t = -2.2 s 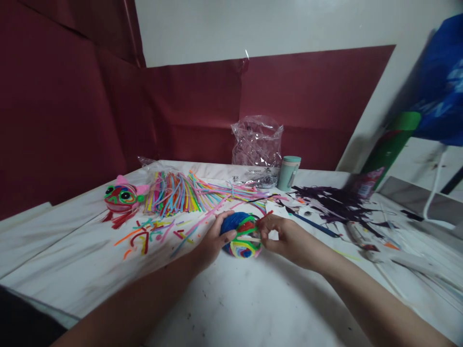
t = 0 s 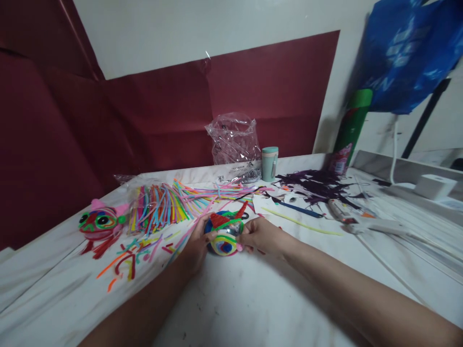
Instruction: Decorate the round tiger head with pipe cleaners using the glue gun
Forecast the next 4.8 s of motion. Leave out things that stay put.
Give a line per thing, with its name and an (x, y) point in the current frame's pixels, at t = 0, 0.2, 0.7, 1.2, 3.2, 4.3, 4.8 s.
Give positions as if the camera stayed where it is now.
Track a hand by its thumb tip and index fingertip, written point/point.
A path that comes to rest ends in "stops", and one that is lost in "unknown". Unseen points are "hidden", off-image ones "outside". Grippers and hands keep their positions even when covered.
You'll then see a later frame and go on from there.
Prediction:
round multicolored pipe-cleaner tiger head: (224, 234) (223, 234) (225, 233) (218, 227) (216, 221) (218, 217) (218, 217)
white hot glue gun: (345, 216) (345, 216) (345, 216) (345, 216) (354, 176) (354, 184) (316, 205)
left hand: (217, 232)/(217, 215) (217, 231)/(216, 214) (217, 241)/(215, 214) (220, 229)/(209, 211) (219, 222)/(199, 204) (281, 228)/(288, 217) (199, 213)/(194, 206)
right hand: (236, 241)/(241, 249) (236, 241)/(241, 249) (234, 241)/(245, 247) (258, 227)/(260, 231) (355, 191)/(347, 189) (344, 196)/(332, 194) (315, 209)/(305, 214)

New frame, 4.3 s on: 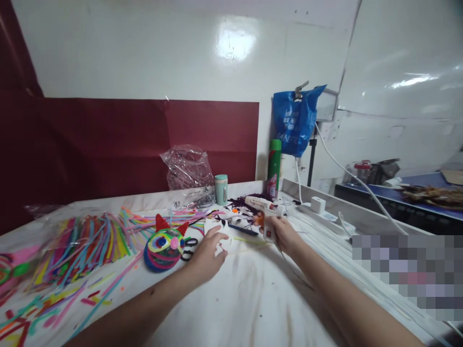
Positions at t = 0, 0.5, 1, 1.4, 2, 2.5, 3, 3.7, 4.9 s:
round multicolored pipe-cleaner tiger head: (163, 249) (163, 249) (165, 253) (174, 253) (175, 264) (170, 262) (179, 264) stops
white hot glue gun: (266, 209) (232, 230) (199, 243) (195, 248) (203, 268) (203, 268) (198, 276) (194, 278) (198, 280)
left hand: (222, 253)/(229, 242) (138, 248)/(134, 240) (155, 253)/(149, 250) (175, 256)/(169, 235) (179, 273)/(167, 246) (177, 274)/(165, 242) (178, 280)/(164, 246) stops
right hand: (264, 219)/(258, 217) (240, 232)/(234, 237) (210, 245)/(204, 253) (203, 250)/(199, 264) (209, 280)/(207, 287) (208, 285)/(202, 290) (205, 289)/(204, 297) (202, 290)/(205, 302) (202, 291)/(208, 302)

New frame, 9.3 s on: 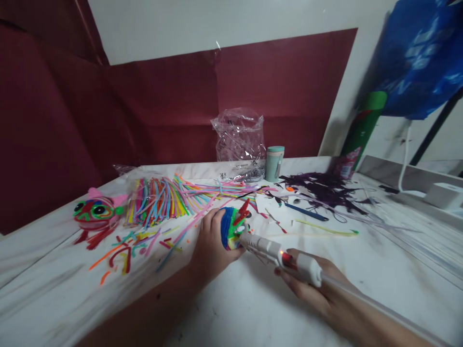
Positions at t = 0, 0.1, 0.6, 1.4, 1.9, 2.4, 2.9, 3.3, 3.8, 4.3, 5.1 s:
white hot glue gun: (279, 255) (281, 253) (281, 253) (281, 252) (281, 252) (281, 252) (283, 250) (280, 254) (283, 250) stops

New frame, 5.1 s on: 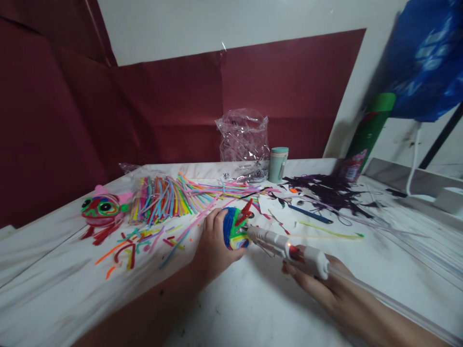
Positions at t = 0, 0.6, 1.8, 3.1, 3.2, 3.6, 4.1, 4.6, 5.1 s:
white hot glue gun: (287, 249) (286, 250) (282, 257) (284, 253) (286, 253) (284, 254) (288, 248) stops
right hand: (294, 264)/(287, 273) (293, 265)/(288, 275) (288, 270)/(289, 284) (293, 269)/(289, 282) (294, 266)/(287, 279) (292, 268)/(288, 283) (293, 265)/(289, 274) stops

